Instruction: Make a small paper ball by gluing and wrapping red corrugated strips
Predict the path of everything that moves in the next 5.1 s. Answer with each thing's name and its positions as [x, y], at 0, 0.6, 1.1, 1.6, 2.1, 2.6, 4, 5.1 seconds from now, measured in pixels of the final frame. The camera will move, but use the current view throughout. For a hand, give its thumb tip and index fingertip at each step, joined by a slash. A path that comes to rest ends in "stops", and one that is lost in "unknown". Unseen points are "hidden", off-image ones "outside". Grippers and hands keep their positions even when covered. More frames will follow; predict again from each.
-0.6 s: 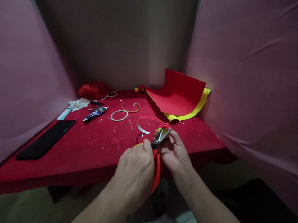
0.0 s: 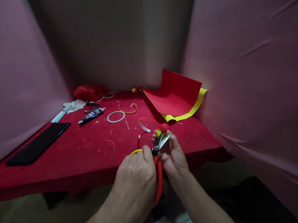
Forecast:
scissors with yellow and red handles: [155, 152] [153, 154] [152, 156] [152, 156] [152, 156] [154, 155] [105, 133] [106, 133]
red and yellow paper ball: [161, 133] [170, 132] [172, 132] [171, 133] [172, 134] [172, 134] [163, 134] [158, 142]
red corrugated strip with white back: [141, 123] [151, 125] [152, 122] [150, 123] [147, 124] [150, 125] [144, 140] [144, 140]
left hand: [143, 165]/[150, 159] [146, 163]/[146, 149] [145, 163]/[146, 149] [146, 162]/[147, 148] [145, 161]/[147, 148] [147, 164]/[152, 151] [105, 136]/[103, 135] [106, 135]/[104, 133]
right hand: [166, 132]/[165, 133] [172, 136]/[170, 128] [175, 137]/[172, 127] [174, 138]/[172, 128] [174, 139]/[171, 129] [174, 139]/[173, 129] [168, 136]/[163, 131] [162, 143]/[157, 139]

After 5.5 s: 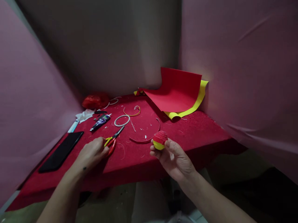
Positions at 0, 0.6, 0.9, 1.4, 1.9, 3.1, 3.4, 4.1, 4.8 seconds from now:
scissors with yellow and red handles: [126, 145] [148, 159] [155, 159] [160, 157] [160, 156] [160, 155] [160, 156] [165, 158] [163, 159]
red and yellow paper ball: [160, 141] [165, 135] [170, 133] [174, 133] [173, 134] [173, 134] stops
right hand: [165, 141]/[160, 138] [169, 136]/[168, 133] [174, 135]/[173, 132] [179, 135]/[177, 133] [177, 136]/[175, 132] [177, 137]/[176, 134] [177, 137]/[174, 134] [177, 138]/[174, 136] [177, 139]/[173, 136]

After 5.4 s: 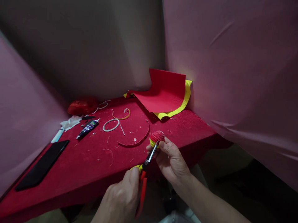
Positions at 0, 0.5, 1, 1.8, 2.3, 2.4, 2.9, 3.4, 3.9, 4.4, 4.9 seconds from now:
scissors with yellow and red handles: [145, 165] [145, 164] [121, 158] [93, 150] stops
red and yellow paper ball: [157, 139] [156, 139] [158, 141] [151, 147] [149, 147] [149, 147] [149, 149] [149, 152] stops
right hand: [160, 141]/[158, 138] [158, 143]/[157, 137] [162, 142]/[158, 141] [153, 147]/[149, 147] [150, 148]/[147, 147] [149, 148]/[147, 147] [149, 151]/[147, 146] [146, 155]/[146, 148] [146, 157]/[145, 151] [149, 158]/[144, 151] [148, 155]/[145, 149]

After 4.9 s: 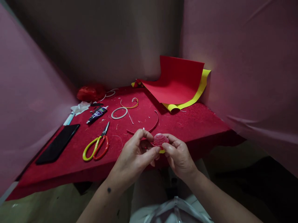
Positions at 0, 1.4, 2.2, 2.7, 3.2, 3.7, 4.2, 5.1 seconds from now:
red and yellow paper ball: [160, 142] [159, 139] [155, 139] [151, 139] [150, 138] [151, 140] stops
left hand: [162, 146]/[153, 142] [154, 149]/[154, 136] [149, 148]/[151, 135] [144, 147]/[148, 134] [144, 148]/[147, 138] [145, 151]/[147, 145] [144, 151]/[145, 147] [142, 151]/[145, 145]
right hand: [160, 144]/[157, 138] [159, 144]/[163, 133] [155, 145]/[159, 133] [149, 147]/[155, 133] [151, 147]/[154, 133] [151, 149]/[155, 134] stops

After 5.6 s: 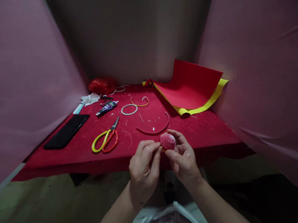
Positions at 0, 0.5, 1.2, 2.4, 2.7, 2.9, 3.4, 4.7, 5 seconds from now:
red and yellow paper ball: [168, 142] [168, 143] [167, 143] [171, 146] [171, 146] [168, 146] [168, 146] [162, 114] [152, 105]
left hand: [158, 150]/[163, 146] [159, 151]/[163, 148] [163, 149]/[163, 152] [167, 153]/[164, 152] [167, 150]/[160, 147] [167, 149]/[161, 146] [167, 150]/[161, 147] [141, 118]/[139, 116] [157, 109]/[152, 103]
right hand: [166, 151]/[170, 132] [166, 152]/[168, 133] [164, 150]/[168, 134] [167, 150]/[168, 138] [167, 150]/[168, 138] [169, 151]/[166, 138] [169, 152]/[165, 136] [158, 122]/[160, 111] [153, 114]/[151, 101]

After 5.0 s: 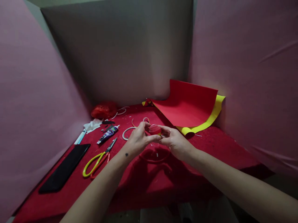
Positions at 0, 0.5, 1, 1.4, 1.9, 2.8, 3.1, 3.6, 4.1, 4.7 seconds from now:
red and yellow paper ball: [155, 131] [150, 126] [155, 125] [155, 127] [157, 126] [157, 126] [157, 125] [156, 125] [155, 125] [151, 127]
left hand: [160, 136]/[154, 128] [151, 133]/[153, 120] [143, 130]/[143, 120] [143, 132]/[144, 123] [145, 133]/[147, 125] [144, 133]/[146, 126] [144, 132]/[146, 126] [144, 133]/[146, 125] [144, 133]/[146, 126] [145, 134]/[148, 126]
right hand: [156, 142]/[153, 128] [151, 130]/[149, 118] [155, 127]/[154, 120] [157, 129]/[154, 121] [157, 130]/[155, 121] [158, 129]/[156, 122] [157, 127]/[156, 120] [158, 129]/[154, 120] [156, 127]/[155, 119] [156, 129]/[153, 122]

